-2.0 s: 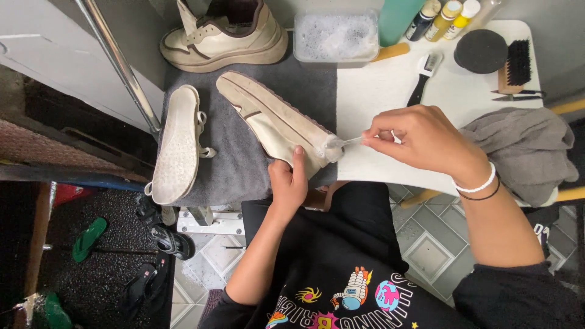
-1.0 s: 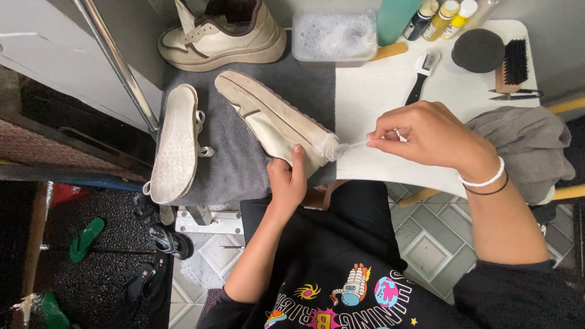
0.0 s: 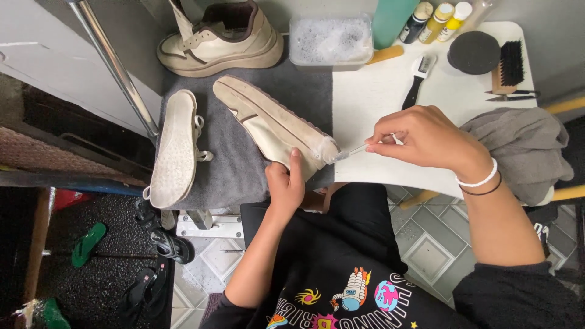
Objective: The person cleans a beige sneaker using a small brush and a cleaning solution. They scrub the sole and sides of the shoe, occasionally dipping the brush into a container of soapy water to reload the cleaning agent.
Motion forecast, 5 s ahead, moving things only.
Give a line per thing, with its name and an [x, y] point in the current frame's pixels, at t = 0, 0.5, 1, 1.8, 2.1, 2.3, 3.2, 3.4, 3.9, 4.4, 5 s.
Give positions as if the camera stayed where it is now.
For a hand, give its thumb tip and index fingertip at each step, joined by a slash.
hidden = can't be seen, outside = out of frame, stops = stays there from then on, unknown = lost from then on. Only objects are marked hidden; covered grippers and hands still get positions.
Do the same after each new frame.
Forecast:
small clear-handled toothbrush: [359, 149] [356, 150] [352, 144] [349, 148] [348, 138] [351, 145] [358, 154] [351, 162] [337, 172] [350, 164] [354, 168]
right hand: [369, 148]/[383, 152] [365, 149]/[387, 154] [362, 145]/[381, 148] [365, 146]/[375, 153] [367, 142]/[372, 150] [367, 144]/[372, 153] [368, 162]/[366, 163] [359, 172]/[357, 176] [343, 179]/[344, 185] [357, 175]/[356, 180] [362, 179]/[362, 184]

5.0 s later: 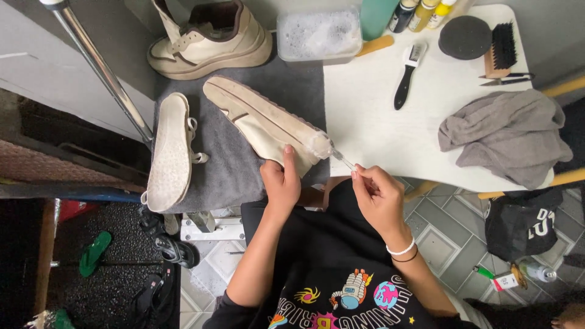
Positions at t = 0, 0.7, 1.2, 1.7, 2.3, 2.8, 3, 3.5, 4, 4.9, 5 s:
small clear-handled toothbrush: [347, 163] [348, 164] [344, 166] [346, 162] [339, 156] [339, 151] [340, 151] [332, 155] [331, 157] [343, 156] [338, 163]
right hand: [356, 174]/[357, 178] [356, 175]/[356, 181] [352, 176]/[353, 182] [353, 169]/[355, 176] [347, 165]/[349, 169] [346, 159]/[349, 165] [348, 156]/[351, 162] [340, 162]/[343, 169] [337, 165]/[343, 172] [350, 162]/[352, 168] [344, 168]/[348, 175]

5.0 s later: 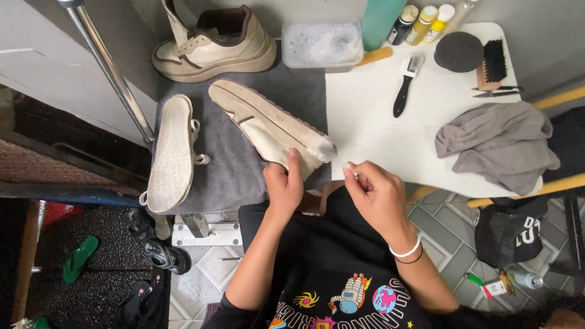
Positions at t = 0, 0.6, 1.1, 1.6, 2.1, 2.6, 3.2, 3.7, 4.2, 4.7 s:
small clear-handled toothbrush: [342, 164] [346, 163] [341, 166] [348, 163] [348, 166] [348, 165] [349, 160] [342, 157] [332, 157] [341, 155]

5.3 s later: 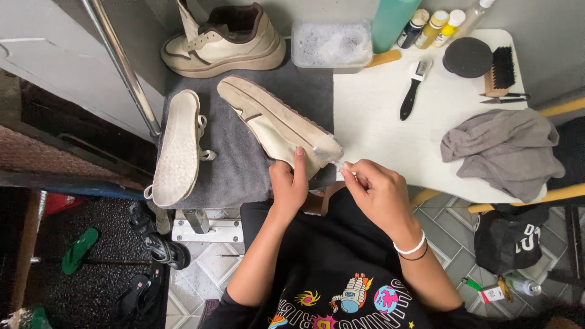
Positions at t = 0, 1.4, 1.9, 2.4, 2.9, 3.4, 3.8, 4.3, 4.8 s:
small clear-handled toothbrush: [337, 164] [356, 160] [356, 154] [358, 153] [354, 158] [347, 165] [349, 157] [343, 163] [341, 163]
left hand: [298, 153]/[300, 181] [284, 137]/[291, 159] [276, 137]/[285, 153] [269, 136]/[278, 152] stops
right hand: [346, 170]/[351, 175] [362, 166]/[361, 173] [365, 164]/[365, 169] [367, 161]/[366, 165] [361, 164]/[361, 170] [355, 169]/[354, 172] [356, 165]/[356, 167] [349, 167]/[351, 171] [348, 167]/[348, 169]

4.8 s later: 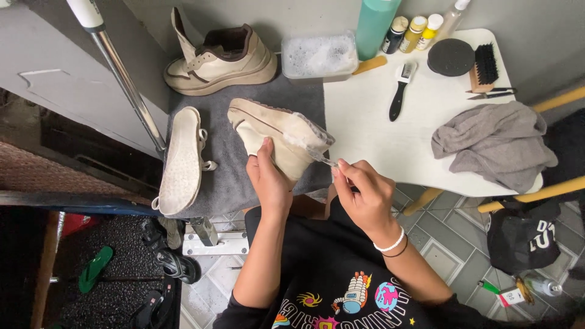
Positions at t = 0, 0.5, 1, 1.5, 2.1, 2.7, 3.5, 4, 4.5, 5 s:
beige sneaker with brown trim: [277, 133] [283, 132] [290, 132] [288, 133] [289, 126] [298, 117] [306, 121] [310, 118] stops
small clear-handled toothbrush: [330, 163] [392, 154] hidden hidden [353, 76] [323, 183] [342, 171] [343, 189] [327, 202] [367, 161]
left hand: [265, 142]/[273, 154] [283, 149]/[286, 174] [300, 158]/[277, 182] [300, 161]/[276, 183] [292, 148]/[276, 175] [291, 135]/[273, 160] [307, 133]/[293, 158] [313, 136]/[303, 159] [316, 137]/[307, 156] [306, 137]/[294, 165]
right hand: [337, 167]/[337, 168] [394, 160]/[389, 157] [493, 305]/[510, 158] [497, 182]/[473, 174] [364, 85]/[352, 70] [344, 183]/[334, 184] [360, 177]/[361, 184] [360, 197]/[363, 206] [338, 211]/[333, 205] [379, 169]/[372, 167]

